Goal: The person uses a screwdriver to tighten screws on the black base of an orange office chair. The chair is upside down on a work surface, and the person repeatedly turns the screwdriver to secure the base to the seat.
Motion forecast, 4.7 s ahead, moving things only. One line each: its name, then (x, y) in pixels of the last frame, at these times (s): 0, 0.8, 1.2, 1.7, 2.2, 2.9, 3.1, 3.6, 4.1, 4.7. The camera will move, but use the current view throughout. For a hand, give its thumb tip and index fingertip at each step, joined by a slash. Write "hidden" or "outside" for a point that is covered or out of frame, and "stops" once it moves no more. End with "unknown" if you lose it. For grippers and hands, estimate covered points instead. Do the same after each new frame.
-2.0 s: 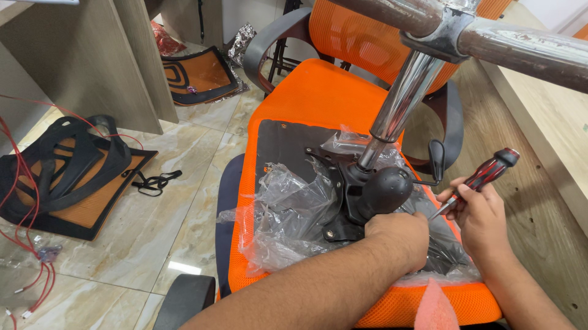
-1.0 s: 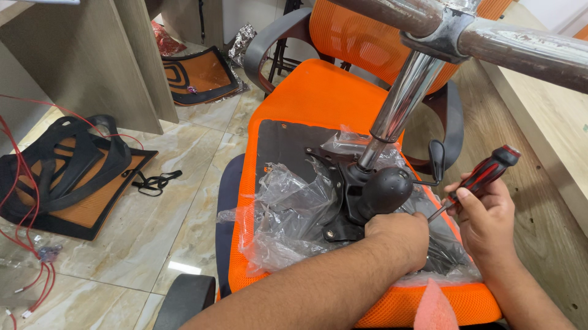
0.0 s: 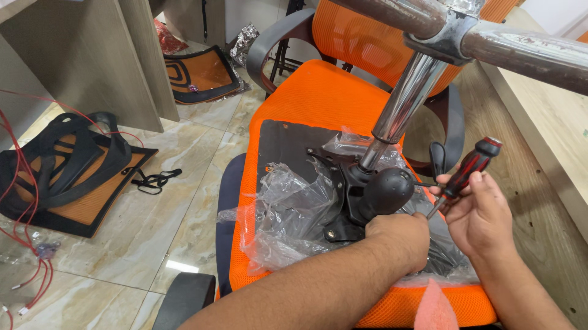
right hand: (479, 174)/(462, 172) (492, 176)/(462, 173) (481, 179)/(463, 172) (476, 176)/(457, 171) (487, 173)/(463, 178) (484, 174)/(455, 168) (486, 175)/(464, 174) (471, 179)/(457, 167) (464, 176)/(457, 170) (469, 180)/(466, 173)

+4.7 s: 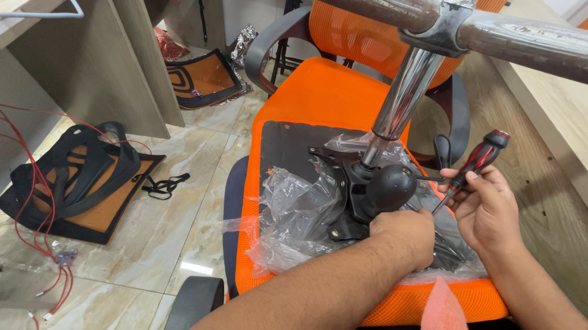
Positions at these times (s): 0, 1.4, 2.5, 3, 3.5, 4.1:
red and black screwdriver: (470, 170) (472, 172) (440, 180) (424, 203) (439, 179) (430, 191)
left hand: (416, 256)/(414, 224) (416, 256)/(414, 225) (411, 253)/(412, 247) stops
right hand: (474, 174)/(470, 166) (489, 175)/(466, 163) (438, 189)/(443, 177) (420, 209)/(426, 196) (434, 186)/(443, 178) (425, 198)/(432, 187)

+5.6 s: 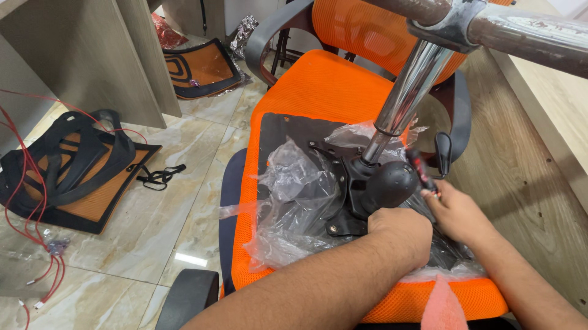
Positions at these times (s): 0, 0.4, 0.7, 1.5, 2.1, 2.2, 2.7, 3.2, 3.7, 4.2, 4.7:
red and black screwdriver: (428, 182) (431, 174) (424, 192) (424, 174) (434, 170) (428, 175) (422, 178) (424, 179) (420, 197) (434, 180) (432, 194)
left hand: (409, 254)/(408, 247) (409, 255)/(408, 248) (409, 254)/(408, 247) (413, 254)/(410, 246) (412, 255)/(410, 246) (412, 254)/(410, 245) (411, 255)/(410, 245) (410, 256)/(408, 247) (410, 256)/(409, 246) (410, 251)/(410, 230) (411, 253)/(412, 220)
right hand: (423, 192)/(429, 183) (430, 187)/(438, 177) (418, 202)/(423, 193) (425, 188)/(428, 179) (431, 185)/(440, 179) (425, 190)/(431, 181) (417, 196)/(426, 188) (418, 196)/(426, 188) (413, 208)/(420, 194) (428, 196)/(443, 188) (426, 205)/(424, 205)

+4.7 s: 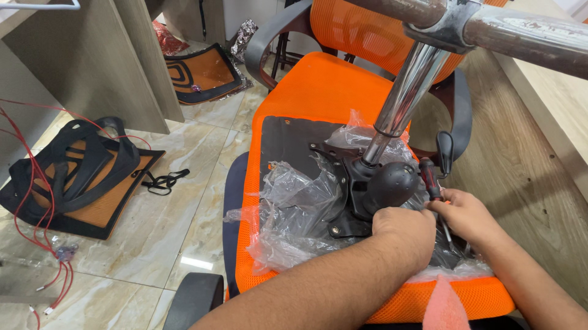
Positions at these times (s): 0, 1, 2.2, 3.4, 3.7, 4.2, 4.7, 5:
red and black screwdriver: (434, 192) (430, 190) (480, 169) (480, 170) (473, 166) (467, 163) (486, 175) (484, 173)
right hand: (428, 204)/(427, 204) (427, 202)/(422, 197) (458, 196)/(455, 179) (456, 198)/(455, 180) (443, 194)/(453, 181) (455, 188)/(448, 175) (471, 186)/(453, 177) (457, 179)/(455, 181)

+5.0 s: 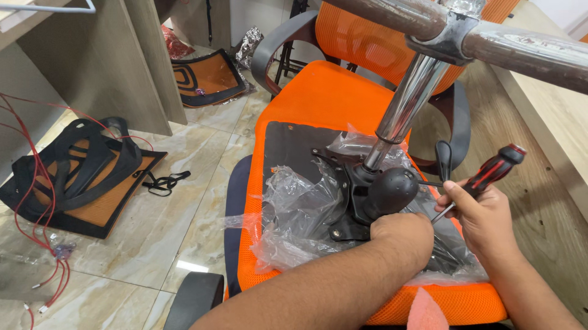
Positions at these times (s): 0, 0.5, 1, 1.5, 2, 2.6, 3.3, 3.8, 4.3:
right hand: (452, 186)/(451, 188) (453, 189)/(459, 188) (458, 189)/(456, 191) (462, 190)/(459, 189) (472, 202)/(450, 185) (462, 197)/(451, 186) (456, 192)/(446, 189) (470, 194)/(452, 190) (474, 192)/(452, 185)

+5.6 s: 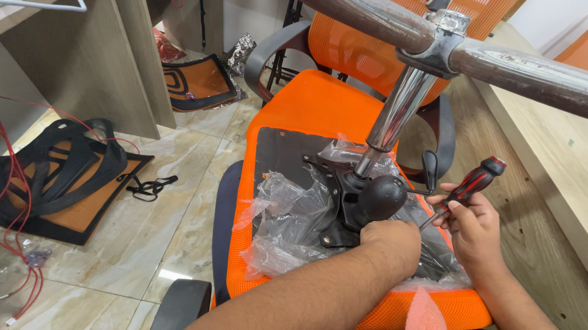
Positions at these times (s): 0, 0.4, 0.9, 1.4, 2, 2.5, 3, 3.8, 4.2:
red and black screwdriver: (465, 191) (472, 198) (458, 190) (469, 196) (469, 196) (479, 197) (476, 197) (471, 193) (466, 189)
right hand: (453, 203)/(446, 187) (447, 199)/(450, 197) (440, 194)/(442, 200) (468, 204)/(446, 194) (444, 197)/(438, 208) (466, 190)/(460, 196) (463, 190)/(456, 197) (466, 199)/(457, 190) (447, 202)/(453, 190)

